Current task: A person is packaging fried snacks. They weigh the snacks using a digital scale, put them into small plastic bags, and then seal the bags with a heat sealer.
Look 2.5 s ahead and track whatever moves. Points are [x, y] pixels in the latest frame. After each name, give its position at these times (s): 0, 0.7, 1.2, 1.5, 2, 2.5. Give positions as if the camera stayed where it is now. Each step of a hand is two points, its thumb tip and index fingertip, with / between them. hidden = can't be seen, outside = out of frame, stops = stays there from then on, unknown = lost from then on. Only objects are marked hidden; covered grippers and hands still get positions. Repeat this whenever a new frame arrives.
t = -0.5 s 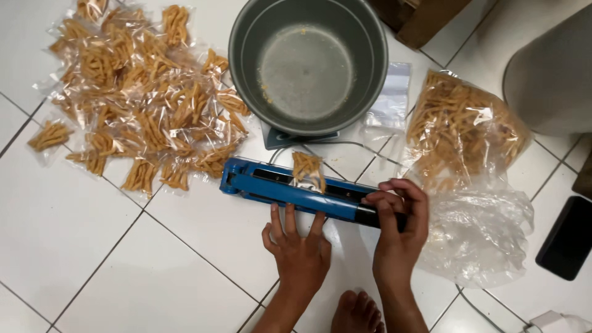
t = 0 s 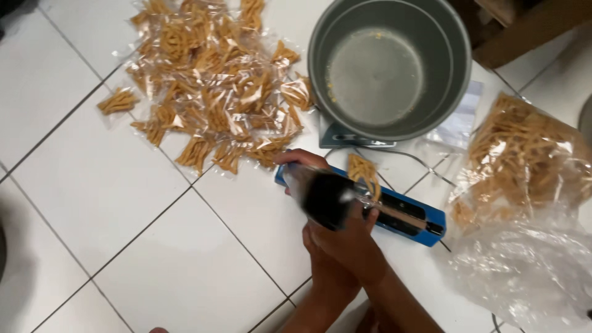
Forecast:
blue heat sealer's hinged arm: [314, 190] [197, 130] stops
small clear bag of fried snacks: [364, 176] [361, 175] [367, 180] [351, 225] [349, 225] [368, 227]
left hand: [366, 241]/[366, 208] [352, 240]/[366, 215] [331, 200]/[371, 226] [352, 198]/[371, 215] [356, 211]/[362, 215] [385, 239]/[362, 222]
right hand: [296, 184]/[282, 160] [353, 189]/[369, 144] [367, 206]/[379, 157] [377, 199]/[373, 177] [349, 186]/[344, 169] [411, 204]/[380, 184]

